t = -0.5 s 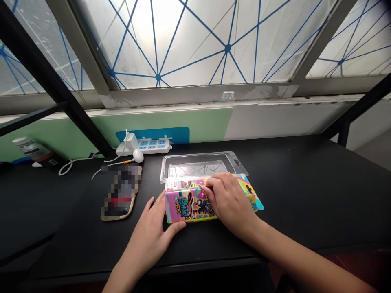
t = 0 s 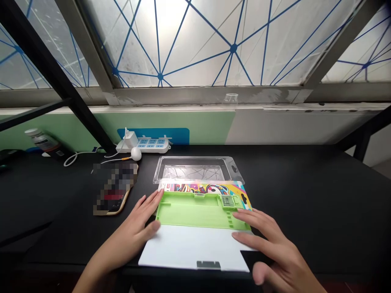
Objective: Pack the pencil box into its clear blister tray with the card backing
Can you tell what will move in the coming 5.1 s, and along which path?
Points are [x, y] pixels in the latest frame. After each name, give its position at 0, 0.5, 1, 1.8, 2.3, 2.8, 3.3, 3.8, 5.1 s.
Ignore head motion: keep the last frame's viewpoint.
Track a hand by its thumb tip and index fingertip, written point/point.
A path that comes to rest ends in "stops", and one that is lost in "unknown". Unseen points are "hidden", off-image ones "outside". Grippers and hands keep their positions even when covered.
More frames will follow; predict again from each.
colorful cartoon pencil box with green body: [203, 213] [202, 210] [200, 208] [197, 168] [197, 169] [188, 164] [185, 165] [181, 173] [182, 182]
clear plastic blister tray: [197, 170] [197, 170] [197, 170] [197, 170] [199, 169] [190, 166] [186, 167] [182, 176] [182, 185]
colorful printed card backing: [205, 189] [205, 189] [205, 189] [205, 189] [202, 196] [209, 204] [211, 213] [238, 180] [262, 184]
left hand: [159, 220]/[162, 194] [154, 212]/[159, 191] [166, 226]/[161, 192] [172, 176]/[169, 160] [186, 183]/[186, 164] [181, 171]/[177, 163] [179, 170]/[179, 161] [178, 175]/[182, 164] [181, 180]/[186, 171]
right hand: [244, 271]/[235, 236] [243, 228]/[240, 198] [238, 224]/[239, 195] [223, 176]/[220, 161] [207, 224]/[198, 206] [206, 215]/[203, 200] [210, 196]/[218, 193] [232, 165]/[237, 170] [236, 167]/[240, 172]

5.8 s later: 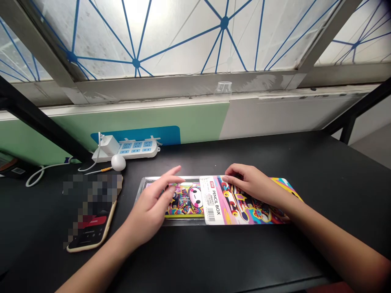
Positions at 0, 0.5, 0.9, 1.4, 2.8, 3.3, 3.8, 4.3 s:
colorful cartoon pencil box with green body: [188, 200] [194, 199] [155, 203] hidden [186, 201] [195, 195] stops
clear plastic blister tray: [189, 201] [197, 201] [153, 205] hidden [186, 197] [196, 196] stops
colorful printed card backing: [252, 200] [257, 196] [217, 196] [208, 198] [189, 207] [198, 211] stops
left hand: [173, 186]/[183, 184] [143, 169]/[152, 167] [132, 168]/[146, 166] [157, 185]/[154, 165] [149, 183]/[161, 177] [179, 213]/[182, 185] [179, 215]/[182, 185] [181, 214]/[180, 179]
right hand: [223, 176]/[227, 181] [231, 184]/[227, 167] [182, 187]/[184, 178] [205, 181]/[206, 171] [231, 203]/[240, 204] [222, 214]/[214, 202] [220, 207]/[213, 180] [220, 212]/[212, 176]

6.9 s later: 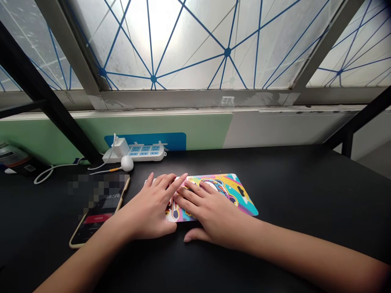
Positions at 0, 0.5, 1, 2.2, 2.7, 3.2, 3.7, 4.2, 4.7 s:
colorful cartoon pencil box with green body: hidden hidden [154, 192] [182, 182] [187, 183] [186, 180] [182, 182] [187, 181] [186, 181]
clear plastic blister tray: hidden hidden [150, 196] [185, 183] [190, 184] [189, 181] [186, 181] stops
colorful printed card backing: [199, 197] [225, 197] [234, 195] [260, 229] [196, 230] [194, 224] stops
left hand: [170, 217]/[186, 178] [167, 219]/[185, 179] [198, 227]/[193, 181] [180, 188]/[177, 171] [184, 189]/[182, 173] [183, 187]/[181, 172] [177, 185]/[177, 173] [176, 185]/[175, 174] [167, 181]/[163, 161]
right hand: [183, 241]/[174, 197] [227, 238]/[209, 195] [190, 243]/[182, 196] [240, 250]/[210, 229] [153, 262]/[145, 232] [159, 268]/[148, 233] [186, 191]/[190, 195] [203, 185]/[203, 170] [204, 184]/[208, 172]

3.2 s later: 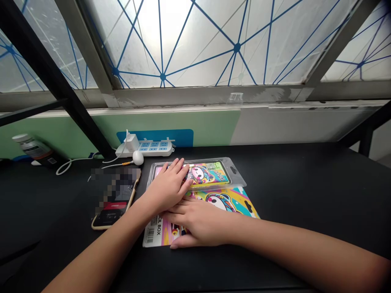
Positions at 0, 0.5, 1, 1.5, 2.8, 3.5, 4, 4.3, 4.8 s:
colorful cartoon pencil box with green body: [194, 174] [191, 175] [195, 174] [194, 174] [207, 221] [214, 226] [216, 224] [215, 221] [219, 215]
colorful printed card backing: [202, 215] [200, 205] stops
left hand: [191, 180]/[189, 166] [186, 178]/[186, 167] [185, 178]/[184, 168] [176, 174]/[173, 155] [172, 237]/[161, 194] [175, 238]/[163, 199] [172, 231]/[171, 218] [176, 239]/[169, 207] [181, 231]/[163, 189]
right hand: [171, 249]/[160, 220] [195, 183]/[198, 188] [210, 179]/[211, 165] [212, 178]/[215, 166] [244, 241]/[238, 208] [269, 222]/[252, 205] [254, 218]/[252, 203] [252, 211]/[248, 200] [255, 206]/[251, 197]

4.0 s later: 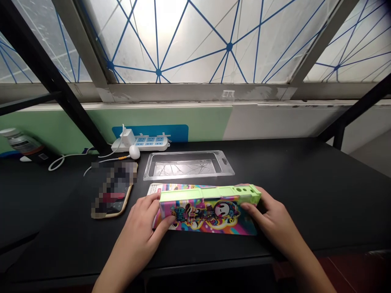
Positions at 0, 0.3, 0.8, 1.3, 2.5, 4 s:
colorful cartoon pencil box with green body: [209, 208] [208, 206] [212, 200] [201, 203] [200, 206] [192, 151]
left hand: [169, 215]/[169, 205] [173, 222]/[166, 195] [178, 216]/[160, 179] [175, 220]/[153, 179] [168, 219]/[158, 189] [171, 164]/[163, 140]
right hand: [242, 200]/[241, 189] [240, 195]/[237, 188] [242, 191]/[240, 185] [225, 192]/[224, 184] [248, 243]/[236, 230] [218, 160]/[219, 146]

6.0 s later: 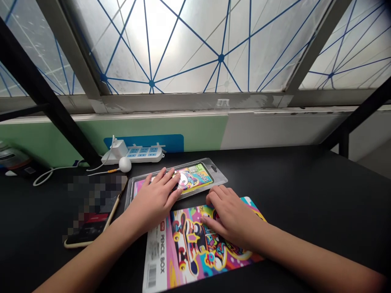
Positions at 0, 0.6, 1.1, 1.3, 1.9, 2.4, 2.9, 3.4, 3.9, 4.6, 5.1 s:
colorful cartoon pencil box with green body: [178, 181] [171, 191] [172, 194] [173, 194] [174, 195] [176, 197] [194, 199] [169, 199] hidden hidden hidden
clear plastic blister tray: [180, 182] [174, 189] [176, 192] [177, 191] [178, 193] [179, 195] [195, 197] [162, 200] hidden hidden hidden
colorful printed card backing: [208, 240] [240, 199] [245, 192] [251, 188] [257, 191] [245, 195] [248, 198] [225, 200] [192, 200] [204, 197] [203, 191]
left hand: [181, 189]/[182, 175] [179, 194]/[180, 189] [180, 199]/[186, 185] [179, 200]/[186, 186] [178, 201]/[185, 189] [184, 203]/[190, 188] [168, 174]/[171, 170] [139, 163]/[156, 162] [157, 187]/[155, 164] [160, 179]/[155, 166] [159, 175]/[157, 167]
right hand: [202, 215]/[209, 210] [229, 179]/[236, 187] [219, 181]/[222, 182] [226, 179]/[230, 181] [234, 180]/[238, 181] [221, 182]/[227, 185] [227, 183]/[231, 185] [201, 201]/[202, 182] [176, 198]/[179, 180] [210, 193]/[209, 181] [212, 189]/[215, 176]

